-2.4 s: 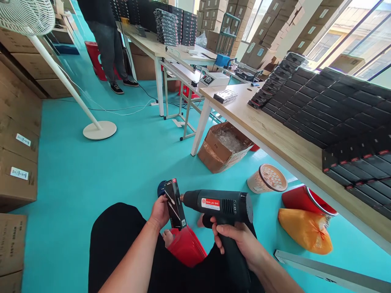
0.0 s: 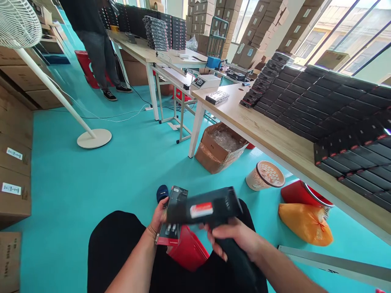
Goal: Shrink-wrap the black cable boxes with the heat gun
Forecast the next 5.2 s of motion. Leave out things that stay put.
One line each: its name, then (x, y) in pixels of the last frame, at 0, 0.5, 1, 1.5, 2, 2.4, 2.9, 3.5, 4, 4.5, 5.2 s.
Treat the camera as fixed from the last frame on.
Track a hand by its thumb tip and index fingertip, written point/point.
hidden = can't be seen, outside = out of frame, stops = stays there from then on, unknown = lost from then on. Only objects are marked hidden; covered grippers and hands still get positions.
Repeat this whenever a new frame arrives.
black heat gun: (209, 208) (207, 196) (197, 213) (209, 214) (208, 200) (216, 211) (202, 203) (212, 220) (213, 204) (226, 204) (222, 194)
black cable box: (173, 218) (171, 212) (171, 208) (172, 210) (173, 210) (169, 205) (172, 213) (169, 207) (160, 204) (161, 201) (174, 207)
left hand: (170, 198)/(181, 198) (165, 197)/(174, 200) (167, 198)/(175, 196) (165, 196)/(176, 196) (168, 198)/(177, 198) (162, 194)/(174, 191) (169, 195)/(181, 198) (164, 193)/(174, 193) (149, 198)/(157, 193) (156, 201)/(158, 190) (171, 206)/(174, 199)
right hand: (212, 230)/(209, 231) (202, 228)/(202, 230) (203, 245)/(206, 242) (218, 239)/(216, 234) (214, 225)/(211, 219) (212, 241)/(213, 239) (206, 232)/(210, 234) (223, 246)/(219, 240) (202, 228)/(203, 233) (228, 226)/(222, 224) (223, 214)/(218, 214)

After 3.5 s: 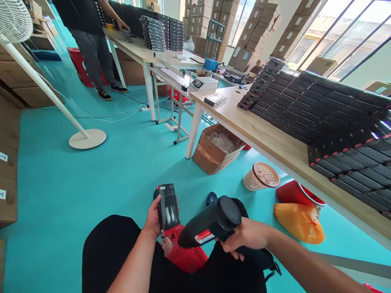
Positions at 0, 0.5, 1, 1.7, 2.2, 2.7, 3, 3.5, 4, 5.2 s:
black heat gun: (214, 222) (215, 206) (227, 206) (223, 196) (212, 195) (223, 187) (231, 188) (225, 192) (215, 188) (209, 208)
black cable box: (169, 209) (160, 206) (161, 203) (174, 209) (172, 204) (178, 201) (177, 201) (177, 201) (175, 200) (168, 210)
left hand: (164, 195)/(174, 195) (148, 201)/(156, 195) (156, 203)/(157, 192) (171, 208)/(174, 201) (172, 209)/(175, 201) (170, 208)/(173, 199) (171, 207)/(172, 198) (171, 207)/(173, 199) (171, 206)/(172, 198) (162, 204)/(164, 200)
right hand: (226, 248)/(221, 242) (205, 231)/(205, 235) (231, 228)/(224, 226) (225, 216)/(220, 216) (210, 219)/(209, 215) (219, 206)/(217, 206) (232, 204)/(227, 206) (224, 210)/(220, 211) (213, 210)/(212, 208) (211, 239)/(208, 231)

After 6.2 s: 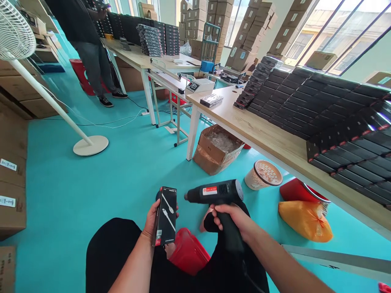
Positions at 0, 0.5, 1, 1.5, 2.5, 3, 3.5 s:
black heat gun: (218, 193) (195, 195) (191, 195) (213, 206) (209, 189) (212, 203) (222, 203)
black cable box: (166, 216) (168, 218) (167, 223) (164, 211) (174, 211) (167, 210) (163, 209)
left hand: (163, 200)/(173, 198) (161, 201)/(173, 201) (163, 201)/(171, 198) (156, 201)/(164, 200) (174, 211)/(174, 203) (161, 207)/(164, 201) (158, 208)/(161, 202)
right hand: (214, 208)/(212, 209) (200, 223)/(199, 219) (194, 218)/(193, 213) (213, 233)/(211, 230) (205, 209)/(204, 207) (217, 225)/(214, 221) (224, 218)/(217, 219)

